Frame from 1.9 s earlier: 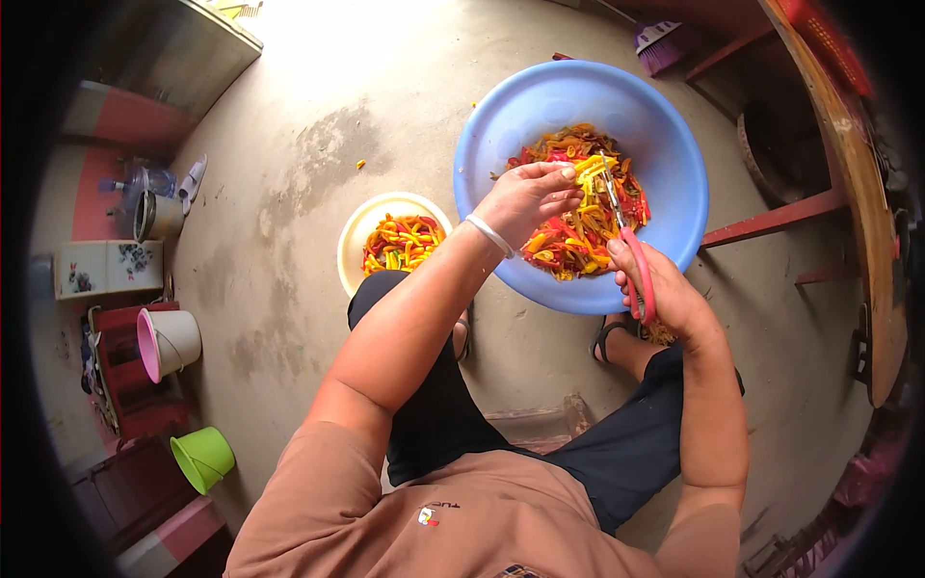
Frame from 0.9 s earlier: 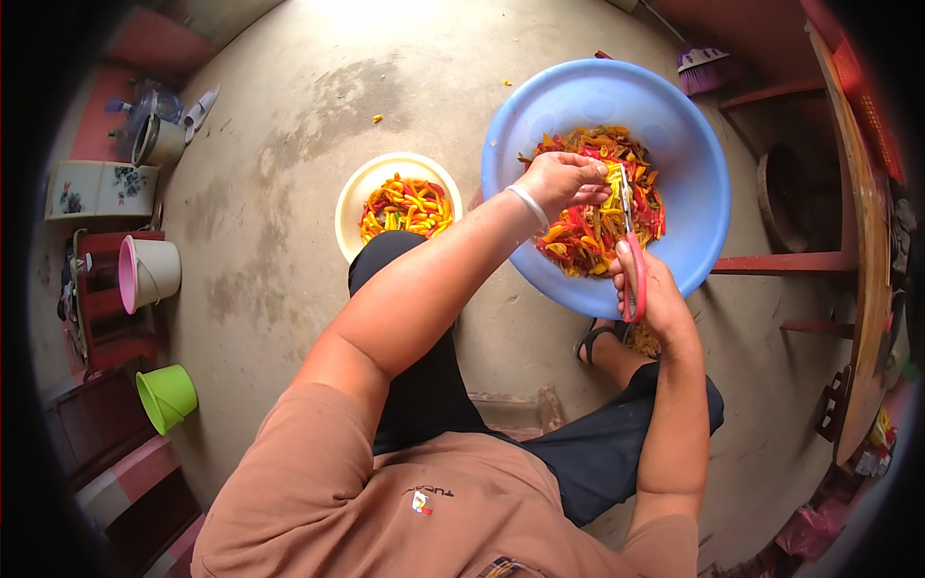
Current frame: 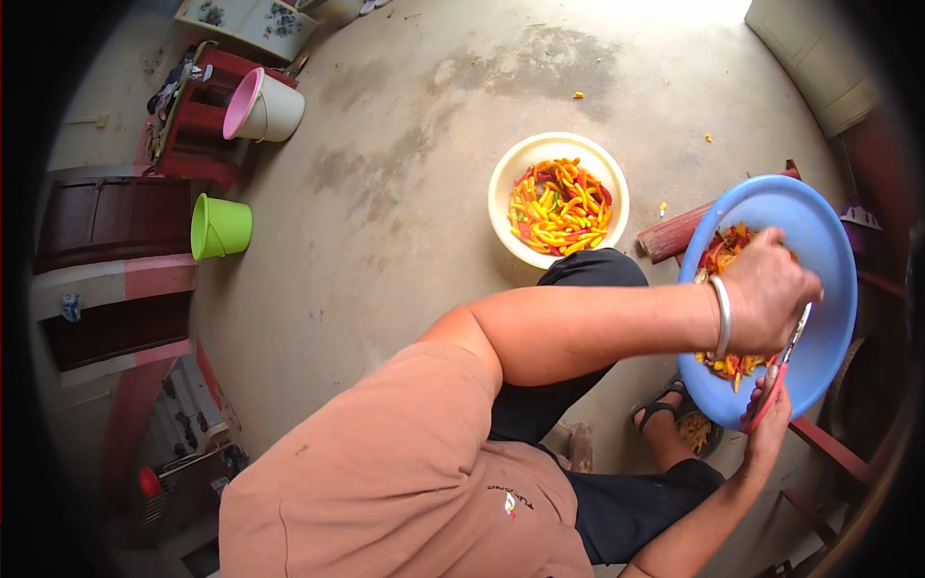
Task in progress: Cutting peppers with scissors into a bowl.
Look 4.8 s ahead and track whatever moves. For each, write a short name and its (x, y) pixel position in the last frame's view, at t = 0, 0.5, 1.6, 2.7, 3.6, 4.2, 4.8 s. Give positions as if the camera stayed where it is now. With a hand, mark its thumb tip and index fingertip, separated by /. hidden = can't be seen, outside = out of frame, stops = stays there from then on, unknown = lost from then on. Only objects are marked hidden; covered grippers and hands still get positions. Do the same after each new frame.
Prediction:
red-handled scissors: (781, 368) (795, 367) (776, 352) (746, 373) (747, 371) stops
left hand: (795, 310)/(803, 297) (552, 234)/(554, 231) (566, 243)/(567, 241) (765, 341)/(766, 328) (762, 325)/(767, 318) (759, 331)/(765, 328) (761, 325)/(766, 320)
right hand: (776, 373)/(760, 389) (788, 367)/(775, 375) (765, 353)/(758, 361) (740, 381)/(751, 390) (736, 383)/(746, 391) (735, 383)/(748, 394) (740, 374)/(735, 388)

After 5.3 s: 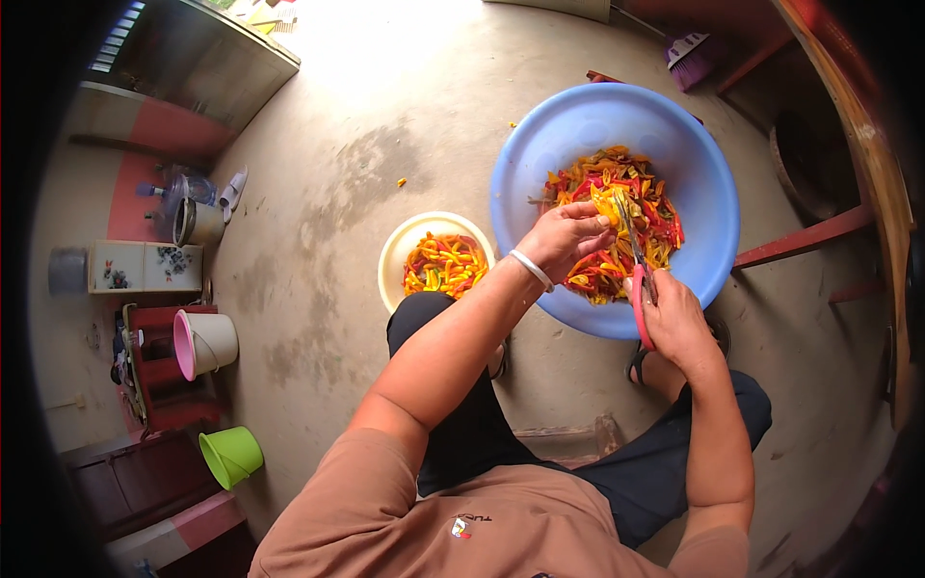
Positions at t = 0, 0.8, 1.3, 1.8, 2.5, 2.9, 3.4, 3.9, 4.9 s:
handful of yellow-orange peppers: (606, 212) (607, 219) (611, 219) (604, 208) (608, 219) (611, 219) (589, 203) (595, 206) (596, 221)
left hand: (606, 217)/(610, 212) (605, 226)/(608, 220) (611, 232)/(616, 226) (603, 214)/(600, 210) (599, 220)/(595, 210) (605, 226)/(603, 220) (588, 208)/(583, 202) (589, 211)/(583, 204) (591, 222)/(590, 221)
right hand: (635, 285)/(651, 290) (635, 298)/(654, 305) (635, 284)/(653, 291) (640, 293)/(661, 295) (632, 296)/(649, 303) (637, 284)/(654, 299) (642, 297)/(663, 295) (641, 297)/(661, 293) (646, 303)/(665, 297)

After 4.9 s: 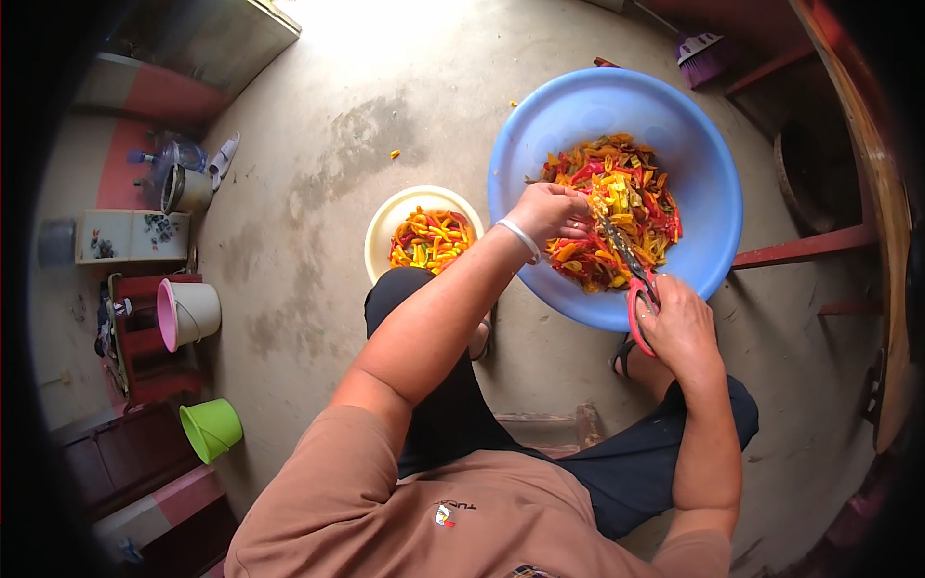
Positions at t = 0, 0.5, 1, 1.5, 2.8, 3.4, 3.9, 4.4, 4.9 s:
red-handled scissors: (637, 275) (646, 270) (673, 261) (728, 383) (633, 265) (668, 245) (671, 218) (672, 199) (648, 215)
left hand: (590, 208)/(589, 207) (597, 211)/(598, 213) (601, 219)/(598, 219) (588, 212)/(586, 206) (610, 203)/(606, 198) (611, 238)/(609, 228) (391, 261)/(390, 256) (424, 264)/(427, 263) (431, 254)/(428, 259)
right hand: (640, 296)/(660, 292) (647, 298)/(671, 290) (667, 284)/(686, 286) (725, 393)/(729, 405) (617, 275)/(632, 290) (655, 250)/(654, 272) (660, 223)/(658, 243) (665, 210)/(663, 209) (638, 227)/(635, 232)

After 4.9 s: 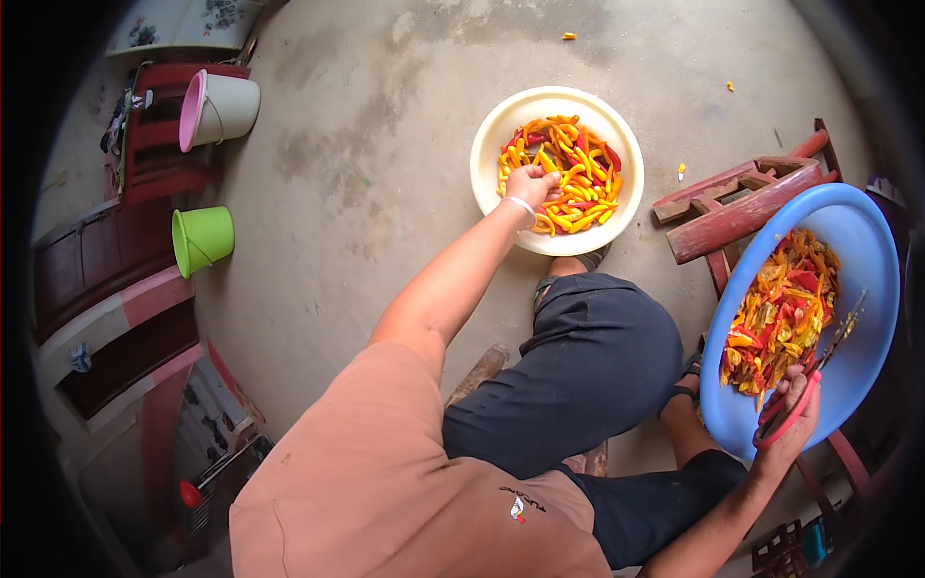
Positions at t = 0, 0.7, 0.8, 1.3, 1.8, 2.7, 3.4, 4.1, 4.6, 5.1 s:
red-handled scissors: (812, 373) (774, 409) (776, 410) (778, 419) (768, 400) (771, 410) (767, 405) (765, 410) (780, 407) (765, 404)
handful of yellow peppers: (549, 175) (801, 372) (802, 363) (807, 357) (799, 360) (807, 347) (807, 344) (806, 342) (801, 334) (805, 343)
left hand: (557, 176)/(548, 177) (797, 402)/(790, 370) (797, 386)/(792, 356) (795, 369)/(798, 356) (792, 367)/(794, 359) (800, 354)/(801, 346) (799, 351)/(800, 338) (805, 343)/(802, 333) (799, 330)/(799, 323) (804, 344)/(803, 334)
right hand: (799, 375)/(791, 369) (757, 424)/(765, 417) (763, 426)/(757, 428) (762, 436)/(764, 431) (754, 414)/(751, 421) (759, 422)/(757, 431) (753, 419)/(752, 424) (750, 425)/(748, 420) (764, 420)/(758, 420) (756, 418)/(752, 419)

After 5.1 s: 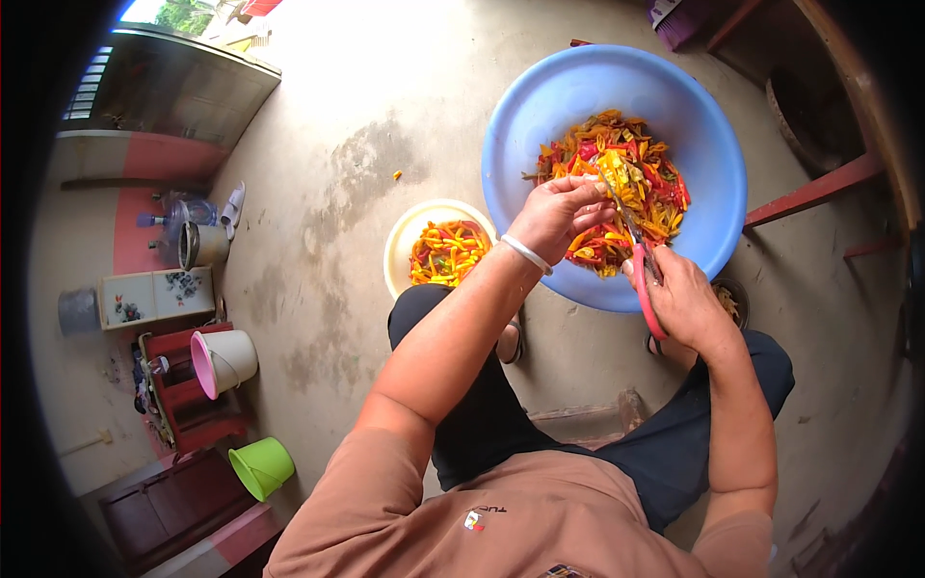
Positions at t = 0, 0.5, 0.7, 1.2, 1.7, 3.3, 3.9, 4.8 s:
red-handled scissors: (639, 249) (642, 243) (671, 231) (689, 203) (662, 199) (607, 250) (640, 253) (644, 255)
handful of yellow-orange peppers: hidden hidden hidden hidden hidden (475, 226) (612, 215) (608, 198)
left hand: (601, 186)/(603, 182) (599, 190)/(602, 190) (584, 185)/(582, 169) (440, 281)/(438, 272) (468, 249)/(459, 248) (474, 231)/(476, 223) (618, 228)/(614, 217) (604, 203)/(605, 196)
right hand: (635, 264)/(654, 269) (635, 262)/(654, 270) (666, 249)/(685, 259) (672, 223)/(679, 232) (652, 219)/(656, 222) (599, 273)/(614, 257) (636, 270)/(657, 276) (639, 276)/(666, 270)

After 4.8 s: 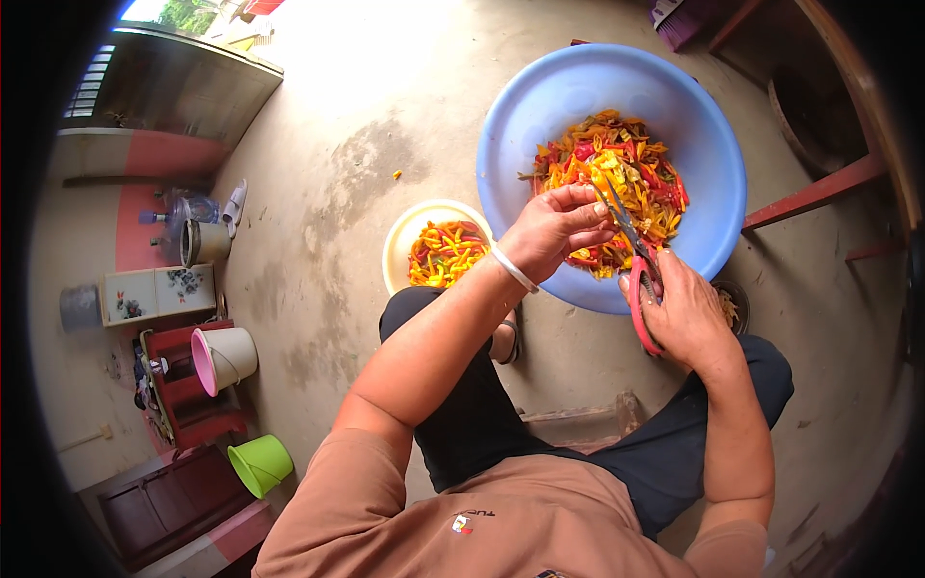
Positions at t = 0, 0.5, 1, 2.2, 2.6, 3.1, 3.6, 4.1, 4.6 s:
left hand: (598, 205)/(599, 198) (607, 220)/(604, 217) (603, 215)/(604, 209) (600, 210)/(602, 208) (602, 218)/(603, 213) (586, 192)/(588, 186) (589, 190)/(591, 186) (612, 204)/(608, 200) (597, 194)/(597, 189)
right hand: (633, 279)/(661, 273) (634, 290)/(656, 293) (639, 273)/(659, 284) (635, 286)/(652, 301) (640, 278)/(659, 290) (637, 281)/(658, 284) (633, 283)/(652, 294) (641, 271)/(657, 276) (639, 273)/(661, 281)

